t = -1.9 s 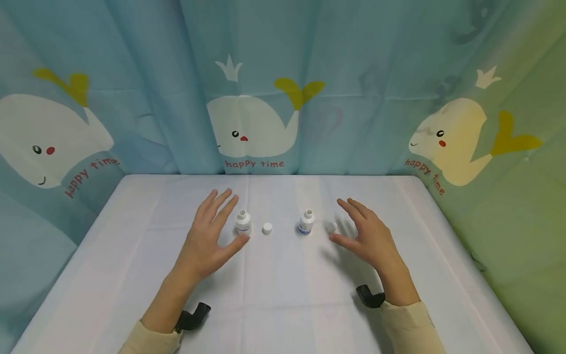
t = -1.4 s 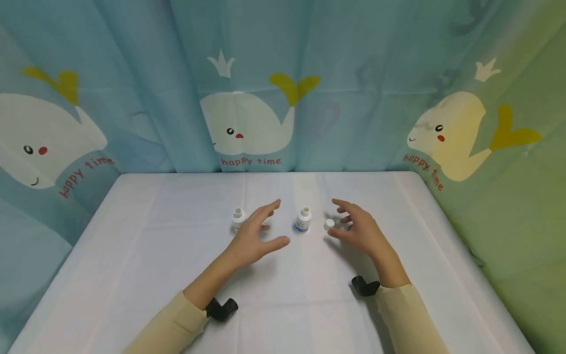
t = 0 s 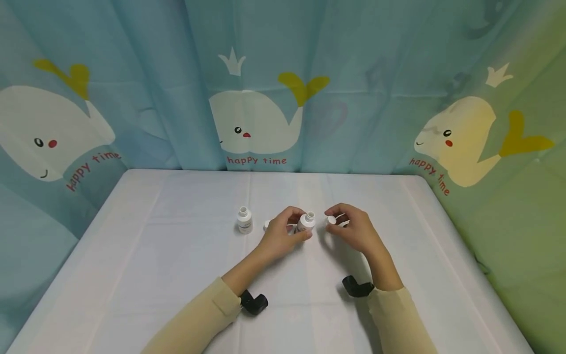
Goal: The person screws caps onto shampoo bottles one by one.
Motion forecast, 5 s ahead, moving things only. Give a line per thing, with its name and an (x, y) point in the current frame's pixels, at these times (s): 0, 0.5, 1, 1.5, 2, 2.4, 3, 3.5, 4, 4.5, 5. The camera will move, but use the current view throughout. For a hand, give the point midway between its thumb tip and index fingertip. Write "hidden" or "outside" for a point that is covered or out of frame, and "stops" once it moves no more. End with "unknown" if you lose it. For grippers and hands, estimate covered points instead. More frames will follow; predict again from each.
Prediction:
small white bottle with blue label: (305, 223) (288, 234) (286, 246) stops
white screw cap: (331, 221) (317, 225) (304, 236) (302, 237) stops
left hand: (308, 225) (290, 238) (293, 246) stops
right hand: (326, 221) (314, 227) (305, 239) (302, 239) stops

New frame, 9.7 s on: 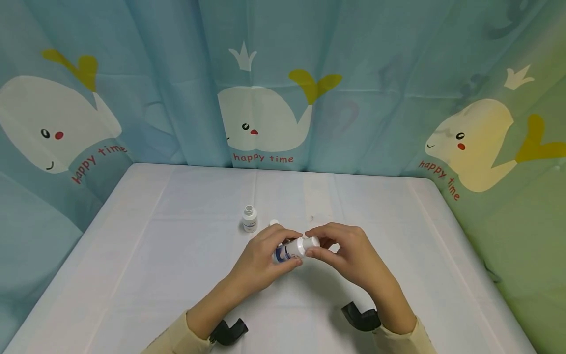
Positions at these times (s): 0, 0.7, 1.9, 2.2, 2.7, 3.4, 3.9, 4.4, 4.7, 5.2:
small white bottle with blue label: (290, 250) (291, 250) (294, 249) (306, 243) (326, 226) stops
white screw cap: (312, 244) (312, 246) (313, 239) (315, 234) (330, 218) stops
left hand: (301, 251) (302, 252) (305, 249) (310, 243) (327, 226) (331, 222) (266, 210) (245, 211) (252, 218) (255, 215)
right hand: (306, 248) (308, 249) (307, 243) (314, 242) (330, 228) (337, 223) (326, 215) (271, 226) (268, 228) (278, 228)

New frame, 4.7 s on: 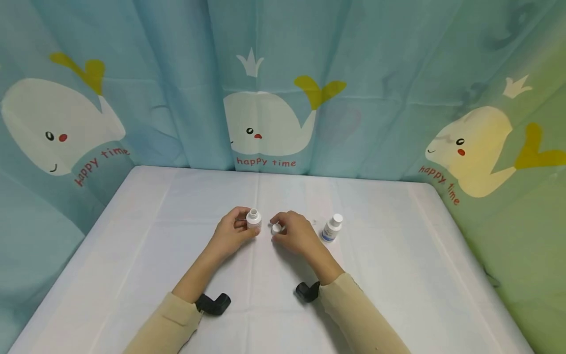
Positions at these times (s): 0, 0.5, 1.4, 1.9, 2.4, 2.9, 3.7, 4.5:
small white bottle with blue stripe: (254, 221) (257, 217) (278, 250) stops
white screw cap: (277, 229) (288, 230) (300, 236) (295, 242) stops
left hand: (255, 221) (259, 218) (282, 251) stops
right hand: (271, 231) (282, 231) (300, 238) (295, 243) (296, 241) (297, 239) (301, 245) (298, 241)

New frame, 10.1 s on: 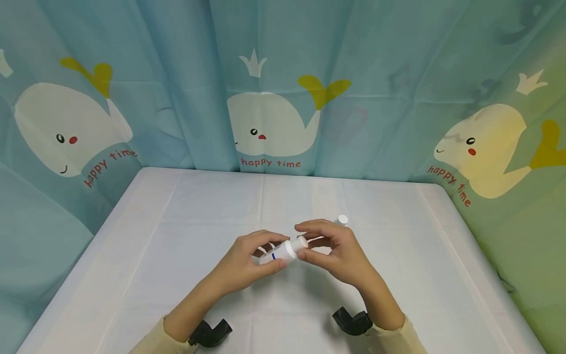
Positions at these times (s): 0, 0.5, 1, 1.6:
small white bottle with blue stripe: (280, 253) (277, 255) (281, 249) (275, 238)
white screw cap: (300, 244) (300, 250) (300, 245) (283, 232)
left hand: (288, 254) (288, 257) (288, 250) (279, 239)
right hand: (297, 246) (297, 252) (297, 247) (284, 240)

